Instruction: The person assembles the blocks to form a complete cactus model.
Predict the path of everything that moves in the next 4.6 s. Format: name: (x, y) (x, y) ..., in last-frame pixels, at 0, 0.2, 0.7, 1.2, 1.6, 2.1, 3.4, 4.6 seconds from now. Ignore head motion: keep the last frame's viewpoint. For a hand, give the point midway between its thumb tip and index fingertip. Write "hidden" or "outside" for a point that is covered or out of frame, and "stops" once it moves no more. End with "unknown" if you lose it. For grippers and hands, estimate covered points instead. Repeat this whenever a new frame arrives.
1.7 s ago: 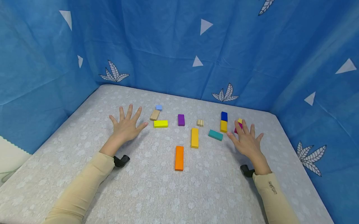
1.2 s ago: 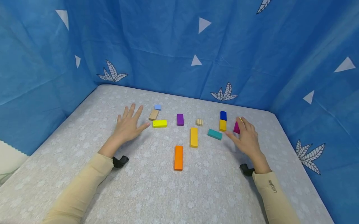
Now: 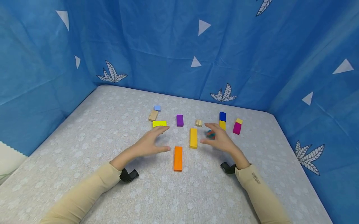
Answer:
long orange block: (178, 159) (178, 159) (178, 159) (178, 159) (179, 159) (180, 159) (184, 171) (184, 171)
long golden yellow block: (194, 138) (194, 138) (194, 138) (194, 138) (194, 138) (193, 138) (186, 145) (186, 146)
left hand: (169, 138) (171, 141) (177, 150) (177, 156) (177, 159) (178, 161) (183, 172) (183, 173)
right hand: (202, 133) (200, 134) (197, 136) (195, 138) (196, 138) (195, 139) (187, 146) (188, 147)

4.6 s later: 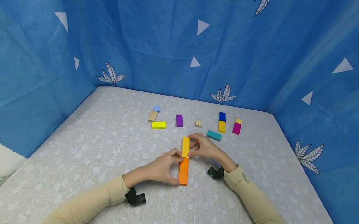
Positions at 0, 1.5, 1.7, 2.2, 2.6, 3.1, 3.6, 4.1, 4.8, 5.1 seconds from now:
small ridged wooden block: (199, 123) (199, 123) (199, 123) (199, 123) (198, 123) (198, 123) (198, 121) (190, 130) (188, 133) (188, 134)
left hand: (182, 173) (186, 164) (186, 165) unknown
right hand: (187, 147) (203, 124) (204, 119) (201, 121) (201, 123) (200, 124) (199, 122) (192, 130) (189, 134) (189, 136)

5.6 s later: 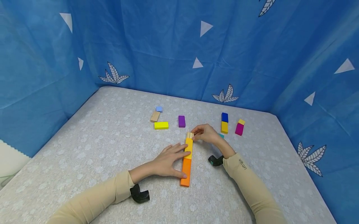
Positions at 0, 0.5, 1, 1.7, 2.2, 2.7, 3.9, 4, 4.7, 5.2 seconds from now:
teal block: (222, 136) (222, 136) (222, 136) (222, 136) (222, 136) (217, 135) (209, 138) (207, 139) (202, 143) (201, 144)
right hand: (192, 136) (192, 136) (206, 133) (223, 132) (221, 136) (221, 139) (214, 141) (212, 141) (207, 145) (206, 146)

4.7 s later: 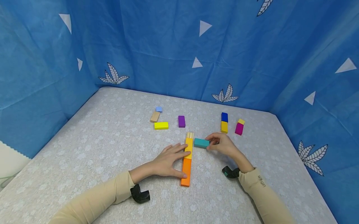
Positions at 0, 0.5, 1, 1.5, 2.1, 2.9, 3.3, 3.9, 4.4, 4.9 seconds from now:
short golden yellow block: (224, 127) (224, 127) (224, 127) (224, 127) (224, 127) (224, 127) (222, 126) (221, 126) (220, 127) (214, 129)
right hand: (207, 145) (205, 146) (204, 147) (204, 147) (219, 133) (225, 126) (225, 127) (225, 128) (223, 128) (217, 130)

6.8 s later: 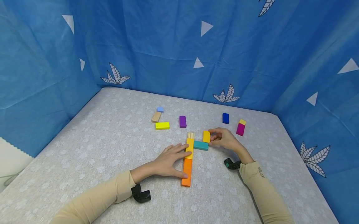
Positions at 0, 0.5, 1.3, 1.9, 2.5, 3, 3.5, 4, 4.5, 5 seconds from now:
dark blue block: (226, 118) (226, 118) (226, 118) (226, 118) (226, 118) (225, 117) (222, 118) (221, 118) (217, 121) (212, 121)
right hand: (209, 138) (209, 138) (209, 138) (218, 129) (228, 115) (228, 117) (227, 118) (226, 118) (221, 120) (215, 122)

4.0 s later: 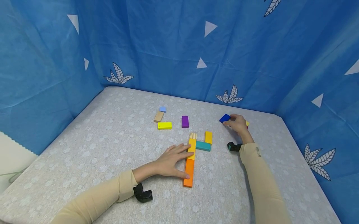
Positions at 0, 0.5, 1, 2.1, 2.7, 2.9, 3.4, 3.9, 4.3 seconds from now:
dark blue block: (224, 119) (220, 121) (214, 122) (210, 126) stops
right hand: (229, 119) (224, 121) (218, 122) (212, 126) stops

